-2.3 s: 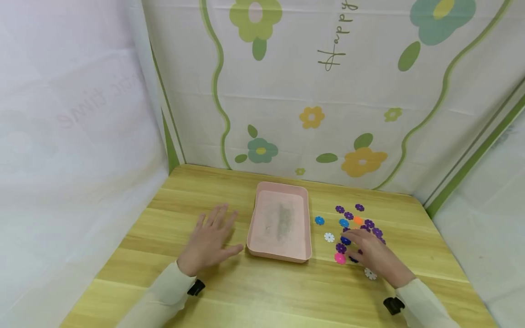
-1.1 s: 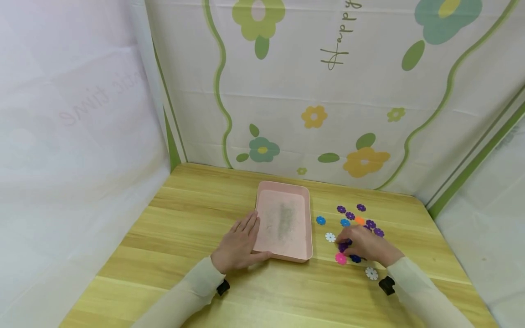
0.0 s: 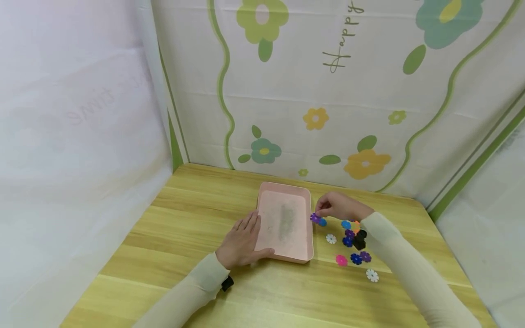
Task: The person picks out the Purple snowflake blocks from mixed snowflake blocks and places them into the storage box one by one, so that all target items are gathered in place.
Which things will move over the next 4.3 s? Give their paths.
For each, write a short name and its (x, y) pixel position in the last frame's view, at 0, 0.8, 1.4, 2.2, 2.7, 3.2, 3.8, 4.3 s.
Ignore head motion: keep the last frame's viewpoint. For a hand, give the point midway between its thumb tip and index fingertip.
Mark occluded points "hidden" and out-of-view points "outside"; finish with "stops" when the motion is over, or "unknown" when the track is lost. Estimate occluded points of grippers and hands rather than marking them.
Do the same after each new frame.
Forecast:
purple snowflake block: (315, 219) (273, 195) stops
right hand: (318, 217) (278, 196) (274, 196) (327, 208) (352, 229) (351, 237) (349, 237) (347, 227)

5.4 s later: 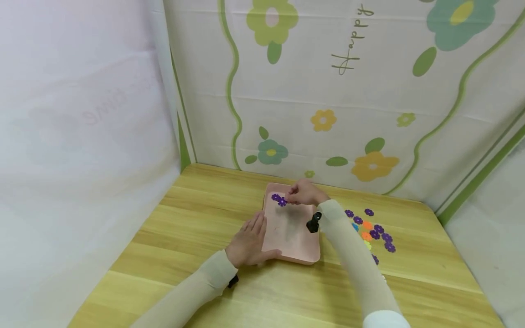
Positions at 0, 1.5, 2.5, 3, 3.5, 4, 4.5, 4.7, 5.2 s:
purple snowflake block: (349, 213) (349, 213) (349, 213) (349, 212) (349, 218) (341, 215) (312, 217) (298, 217) (278, 216)
right hand: (287, 201) (308, 209) (356, 211) (350, 213) (351, 218) (347, 217) (317, 217) (303, 216) (282, 215)

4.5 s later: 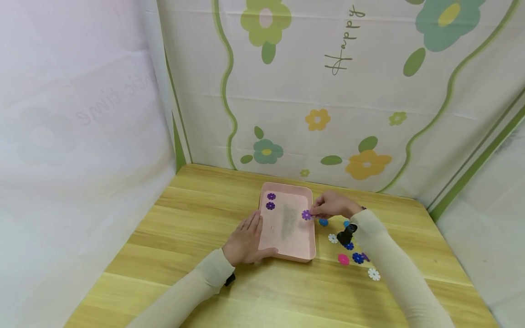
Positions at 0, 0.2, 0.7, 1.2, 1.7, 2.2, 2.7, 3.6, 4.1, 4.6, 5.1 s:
purple snowflake block: (307, 215) (293, 215) (273, 214) (270, 217) stops
purple snowflake block: (366, 257) (366, 257) (366, 257) (366, 257) (366, 257) (366, 257) (366, 257) (367, 255) (370, 253) (363, 244) (328, 238)
right hand: (312, 215) (298, 214) (277, 214) (273, 216) (276, 214) (308, 222) (354, 241) (367, 260) (369, 259) (368, 246) (333, 239)

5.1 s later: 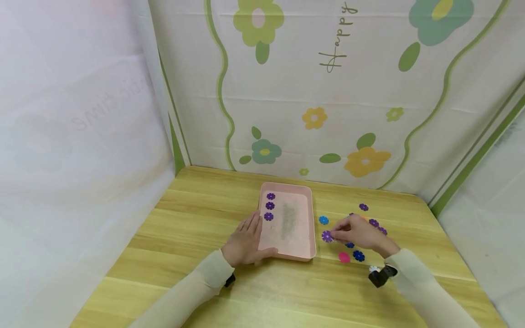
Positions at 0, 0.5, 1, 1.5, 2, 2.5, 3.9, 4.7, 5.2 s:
purple snowflake block: (327, 237) (292, 232) (269, 228) stops
purple snowflake block: (384, 240) (384, 240) (384, 240) (384, 240) (384, 240) hidden (383, 238) (371, 236) (342, 229)
right hand: (333, 238) (295, 233) (273, 229) (271, 232) (288, 224) (341, 214) (388, 241) (380, 238) (348, 232)

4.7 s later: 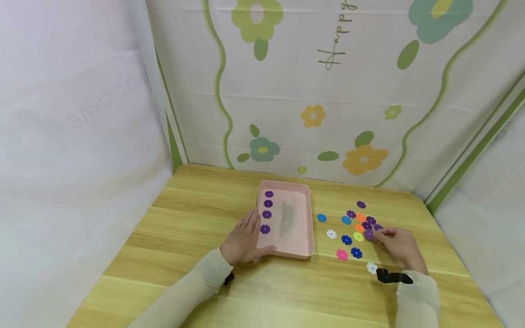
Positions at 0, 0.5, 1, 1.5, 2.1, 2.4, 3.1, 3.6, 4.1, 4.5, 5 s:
purple snowflake block: (369, 234) (340, 227) (305, 228) (275, 234) (264, 241) stops
right hand: (378, 236) (346, 230) (310, 228) (279, 233) (268, 241) (268, 240) (311, 215) (346, 211) (351, 214) (354, 217) (355, 209)

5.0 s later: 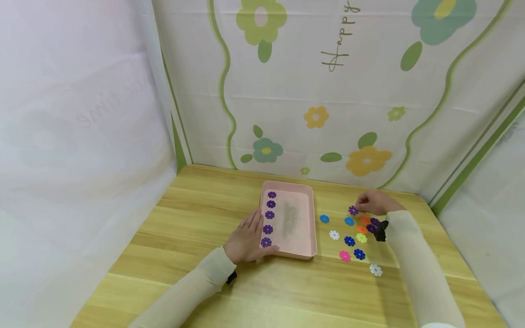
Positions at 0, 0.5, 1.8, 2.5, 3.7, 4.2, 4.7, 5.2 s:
purple snowflake block: (354, 210) (329, 199) (298, 197) stops
right hand: (359, 210) (334, 198) (303, 194) (304, 192) (367, 204) (366, 207) (365, 212) (370, 215)

